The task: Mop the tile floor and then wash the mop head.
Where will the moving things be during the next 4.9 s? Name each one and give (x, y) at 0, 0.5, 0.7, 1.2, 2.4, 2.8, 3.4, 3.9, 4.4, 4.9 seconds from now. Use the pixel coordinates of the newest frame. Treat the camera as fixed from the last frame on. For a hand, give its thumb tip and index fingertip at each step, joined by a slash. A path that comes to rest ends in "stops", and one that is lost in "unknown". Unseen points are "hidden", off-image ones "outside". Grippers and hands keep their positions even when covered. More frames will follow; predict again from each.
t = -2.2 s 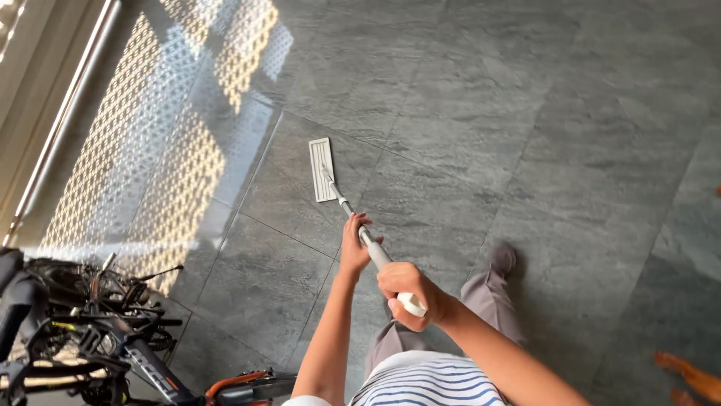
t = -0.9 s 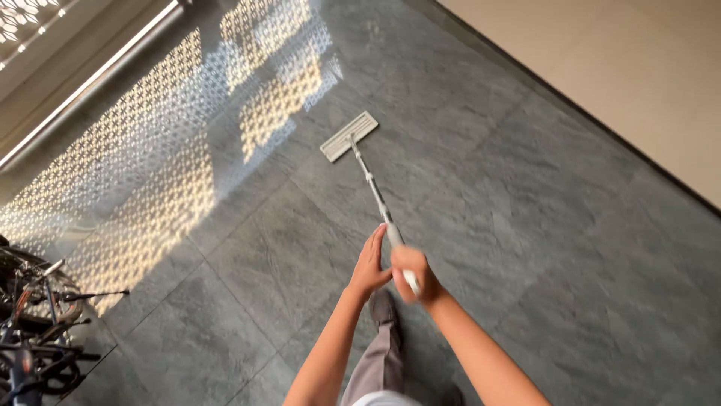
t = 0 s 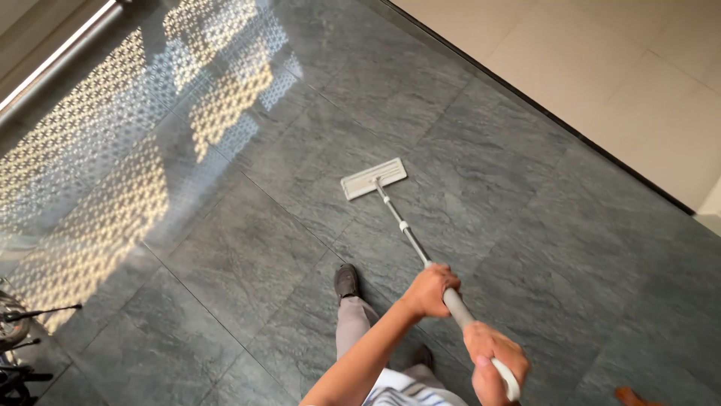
flat mop with white head and gray handle: (411, 238) (348, 38) (353, 23) (411, 194) (410, 104) (348, 324) (433, 221) (492, 94) (391, 326) outside
left hand: (457, 299)/(448, 294) (316, 222)/(311, 205) (298, 239)/(297, 227) (399, 250)/(402, 225) (335, 233)/(340, 215) (381, 360)/(381, 347) (451, 273)/(445, 268) (417, 208)/(421, 183) (391, 367)/(403, 330) outside
right hand: (480, 355)/(479, 355) (355, 76)/(357, 84) (364, 54)/(365, 63) (441, 257)/(439, 270) (433, 152)/(432, 167) outside (453, 355)/(449, 369) (500, 143)/(495, 153) outside outside

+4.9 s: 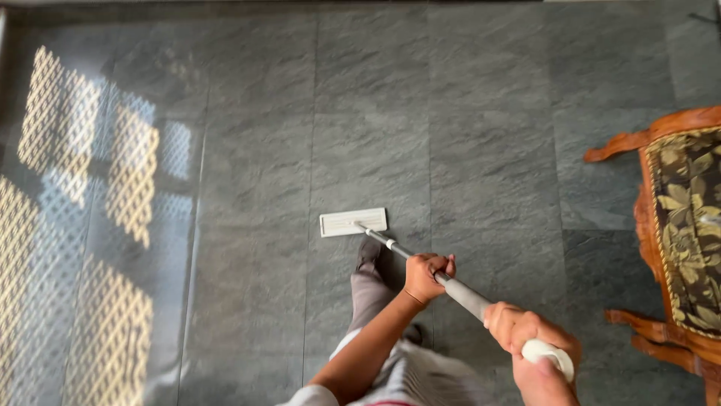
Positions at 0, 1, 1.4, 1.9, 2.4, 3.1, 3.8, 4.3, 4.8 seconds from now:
flat mop with white head and gray handle: (400, 250) outside (462, 170) (498, 304) (451, 53) (511, 41) (630, 280) (594, 35) outside
left hand: (454, 258)/(441, 270) (365, 154)/(357, 141) (464, 232)/(461, 194) (541, 349)/(524, 348) (436, 153)/(431, 122) (446, 175)/(443, 148) (637, 313)/(612, 318) (524, 159)/(521, 124) (468, 158)/(465, 136)
right hand: (537, 358)/(521, 354) (402, 13)/(404, 29) (513, 257)/(511, 267) outside (461, 125)/(463, 136) (530, 95)/(533, 110) outside (611, 107)/(610, 122) outside

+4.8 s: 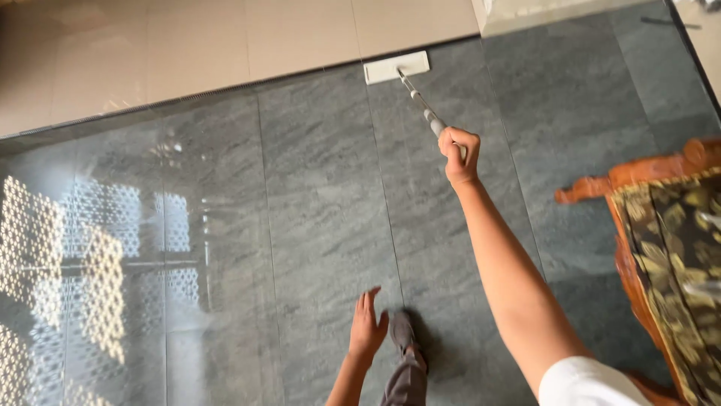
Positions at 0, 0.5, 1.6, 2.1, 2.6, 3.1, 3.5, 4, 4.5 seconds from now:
flat mop with white head and gray handle: (421, 103) outside (603, 180) (611, 71) outside outside (640, 248) (529, 61) outside
left hand: (386, 316)/(379, 290) outside (564, 240)/(551, 199) (495, 291)/(490, 270) outside outside (596, 343)/(586, 297) (467, 290)/(453, 262) outside
right hand: (448, 143)/(454, 157) outside (624, 304)/(609, 303) (655, 127)/(647, 142) outside outside outside (547, 98)/(547, 115) outside

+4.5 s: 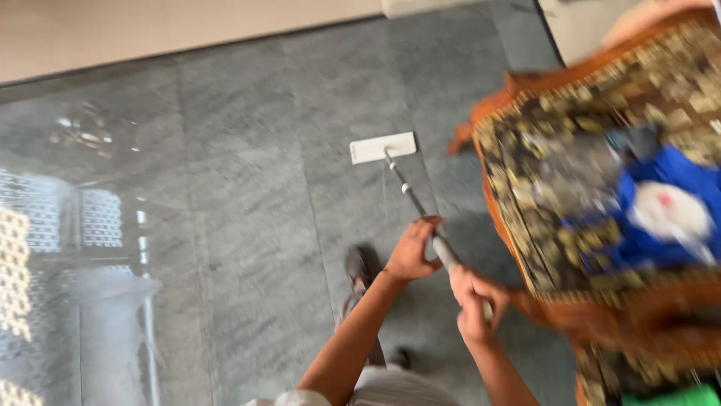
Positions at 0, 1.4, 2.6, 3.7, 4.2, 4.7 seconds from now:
flat mop with white head and gray handle: (415, 202) (283, 3) (326, 330) (203, 26) (226, 276) (217, 308)
left hand: (440, 256)/(439, 224) (284, 200)/(276, 185) (375, 319)/(363, 334) (229, 202)/(222, 183) (298, 300)/(289, 283) (293, 308)/(282, 321)
right hand: (466, 286)/(468, 294) (309, 36)/(312, 45) outside (225, 57)/(234, 69) (218, 394)/(232, 401) outside

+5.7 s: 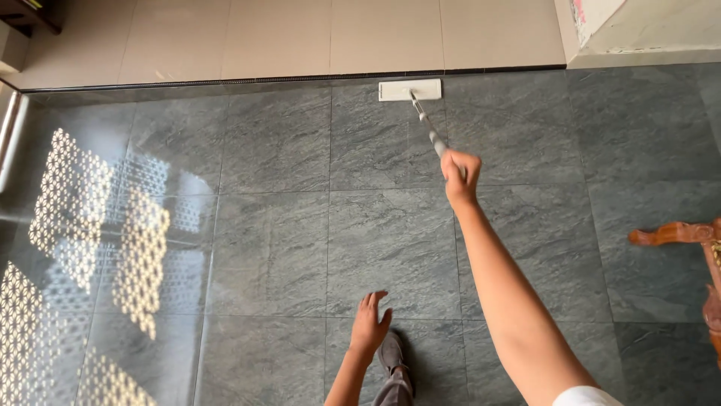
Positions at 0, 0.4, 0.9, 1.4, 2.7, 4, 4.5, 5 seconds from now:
flat mop with white head and gray handle: (428, 126) outside outside (338, 335) outside (194, 164) outside outside
left hand: (390, 311)/(385, 292) outside/(448, 369) outside (387, 366)/(378, 341) outside (258, 351)/(237, 334) outside outside
right hand: (448, 159)/(453, 174) outside outside outside outside (234, 180)/(239, 185) outside outside

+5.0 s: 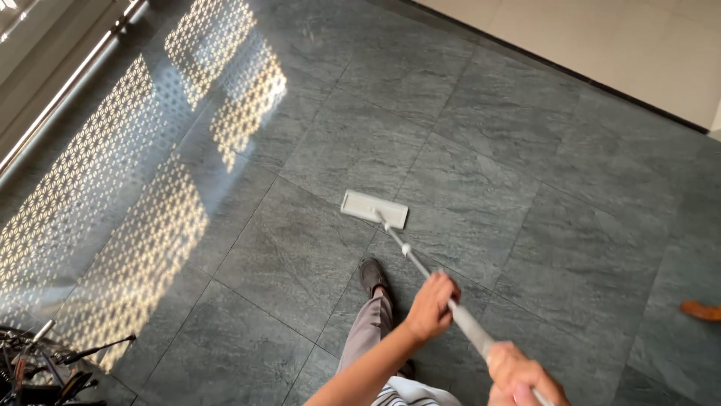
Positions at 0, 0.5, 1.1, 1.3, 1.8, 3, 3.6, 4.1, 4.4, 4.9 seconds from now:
flat mop with white head and gray handle: (417, 263) (367, 46) (376, 71) (413, 157) (456, 276) (363, 172) (433, 283) (205, 181) (173, 157) (356, 307)
left hand: (451, 305)/(454, 297) (389, 160)/(374, 135) (382, 221)/(371, 202) (437, 215)/(419, 184) (512, 284)/(503, 295) (402, 244)/(377, 224) (477, 267)/(469, 278) (321, 310)/(299, 303) (297, 347)/(281, 343) (413, 304)/(390, 287)
right hand: (514, 381)/(509, 388) (396, 87)/(394, 103) (416, 111)/(419, 123) (486, 216)/(490, 224) (610, 373)/(610, 376) (438, 200)/(445, 205) (598, 345)/(591, 338) (258, 204)/(273, 212) (210, 163)/(223, 173) (468, 335)/(478, 335)

